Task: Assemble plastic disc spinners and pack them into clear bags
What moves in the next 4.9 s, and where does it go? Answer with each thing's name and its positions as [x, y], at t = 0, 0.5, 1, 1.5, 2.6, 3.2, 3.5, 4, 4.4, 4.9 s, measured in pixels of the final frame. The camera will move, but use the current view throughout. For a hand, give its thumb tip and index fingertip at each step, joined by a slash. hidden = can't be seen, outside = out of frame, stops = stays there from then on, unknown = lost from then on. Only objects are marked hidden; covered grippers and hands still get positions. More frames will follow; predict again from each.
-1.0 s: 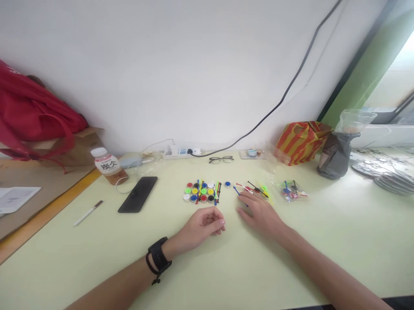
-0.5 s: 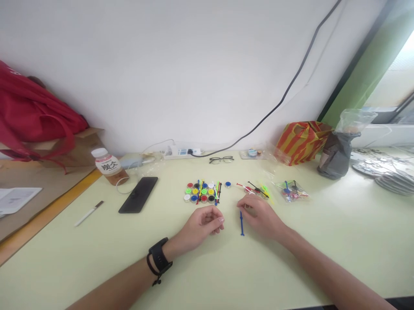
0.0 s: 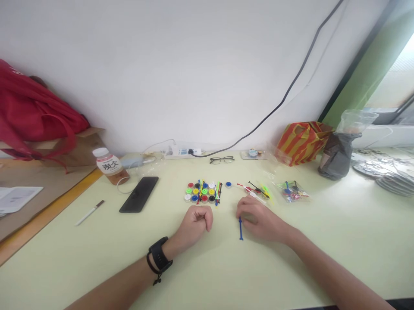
blue plastic arrow: [241, 228] [235, 211] [237, 194] [239, 191] [239, 190] [238, 210] [232, 222] [227, 221] [227, 214] [223, 214]
blue plastic disc: [229, 183] [229, 183] [229, 183] [229, 183] [229, 183] [230, 211] [223, 224] [221, 220] [223, 218] [222, 213]
left hand: [204, 227]/[207, 233] [205, 228]/[208, 232] [210, 230]/[208, 238] [210, 241]/[208, 244] [207, 234]/[206, 230] [213, 232]/[210, 228] [226, 230]/[228, 226] [228, 225]/[228, 220] [228, 222]/[230, 218] [224, 215]/[223, 212]
right hand: [249, 222]/[240, 223] [242, 213]/[239, 217] [250, 205]/[239, 203] [245, 207]/[235, 194] [241, 206]/[236, 193] [241, 204]/[255, 215] [235, 216]/[249, 226] [232, 220]/[224, 223] [231, 215]/[224, 214] [230, 228]/[222, 200]

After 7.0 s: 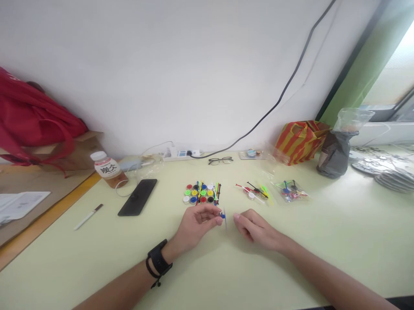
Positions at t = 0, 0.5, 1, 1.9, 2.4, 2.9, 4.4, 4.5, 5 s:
left hand: [223, 221]/[221, 214] [224, 224]/[223, 219] [224, 222]/[221, 216] [224, 222]/[222, 216] [223, 220]/[221, 215] [223, 220]/[222, 215] [222, 221]/[220, 215] [223, 221]/[220, 216] [226, 228]/[228, 208]
right hand: [233, 217]/[241, 229] [227, 224]/[230, 223] [235, 214]/[240, 229] [232, 220]/[230, 222] [234, 215]/[243, 229] [232, 224]/[226, 212] [234, 223]/[230, 221] [233, 225]/[228, 220] [233, 220]/[238, 221]

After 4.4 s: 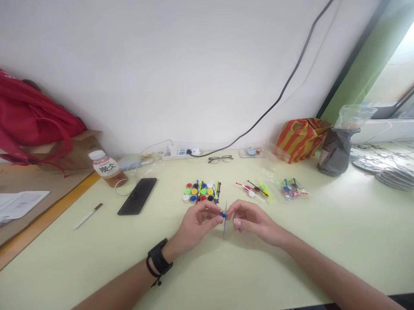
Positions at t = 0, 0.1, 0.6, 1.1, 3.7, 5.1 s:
blue plastic arrow: [225, 218] [225, 217] [232, 215] [222, 234] stops
blue plastic disc: [223, 215] [223, 215] [230, 214] [220, 235] stops
left hand: [222, 219]/[219, 214] [223, 220]/[220, 214] [226, 227]/[227, 207] [220, 220]/[223, 211] [230, 211]/[237, 201] [202, 187]/[207, 178]
right hand: [234, 222]/[230, 220] [232, 224]/[228, 219] [233, 219]/[237, 220] [248, 192]/[249, 182] unknown

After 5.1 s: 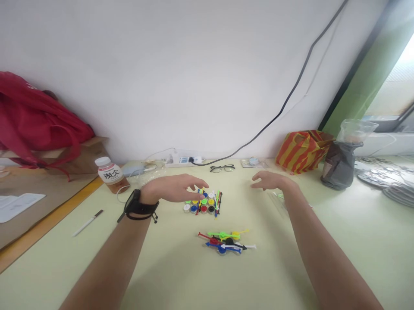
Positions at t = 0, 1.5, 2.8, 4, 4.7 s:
clear plastic bag: [267, 184] [219, 171] [221, 181] [214, 182] [213, 171]
left hand: [205, 197]/[210, 188] [209, 170]/[206, 175] [217, 173]/[227, 171] [204, 169]/[221, 179] [223, 188]/[218, 154]
right hand: [252, 187]/[252, 182] [232, 160]/[236, 162] [236, 194]/[207, 178] [228, 184]/[209, 177] [226, 157]/[211, 169]

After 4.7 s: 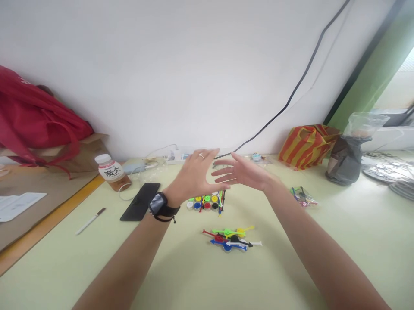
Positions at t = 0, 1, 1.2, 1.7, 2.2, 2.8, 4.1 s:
red arrow spinner: [219, 238] [217, 237] [214, 233] [231, 154] [221, 171] [203, 184] [206, 194]
green arrow spinner: [228, 232] [228, 232] [228, 232] [228, 232] [228, 232] [228, 233] [232, 169]
clear plastic bag: [217, 168] [198, 171] [198, 172] [205, 181] [207, 183] [203, 184] [208, 190]
left hand: [228, 185]/[222, 150] [207, 182]/[206, 161] [206, 182]/[208, 163] [207, 187]/[215, 171] [213, 187]/[224, 172] [209, 187]/[218, 175] [216, 180]/[232, 178]
right hand: [231, 153]/[215, 166] [207, 239]/[203, 233] [207, 224]/[206, 231] [241, 144]/[244, 142] [227, 160]/[229, 159] [235, 235]/[229, 227] [240, 168]/[237, 169]

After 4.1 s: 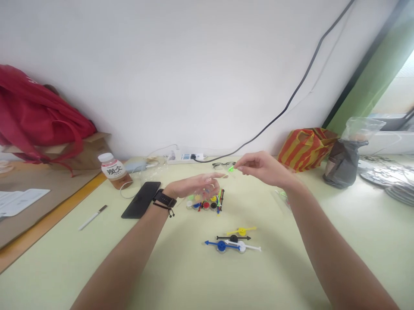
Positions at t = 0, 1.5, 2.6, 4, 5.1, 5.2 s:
red arrow spinner: [206, 194] [206, 199] [206, 181] hidden hidden hidden
green arrow spinner: [231, 170] [230, 179] [207, 172] [207, 178] [206, 176] [206, 175]
yellow arrow spinner: [242, 232] [242, 232] [242, 232] [236, 165] [220, 188] [219, 189]
clear plastic bag: [207, 189] [209, 193] [210, 169] [212, 181] stops
left hand: [215, 180]/[230, 179] [225, 185]/[236, 184] [212, 164]/[215, 175] [215, 187]/[218, 180] [215, 183]/[217, 177] [215, 183]/[217, 176]
right hand: [239, 169]/[236, 171] [236, 171]/[238, 171] [243, 186]/[242, 187] [245, 164]/[245, 164] [226, 243]/[215, 245] [227, 239]/[218, 241]

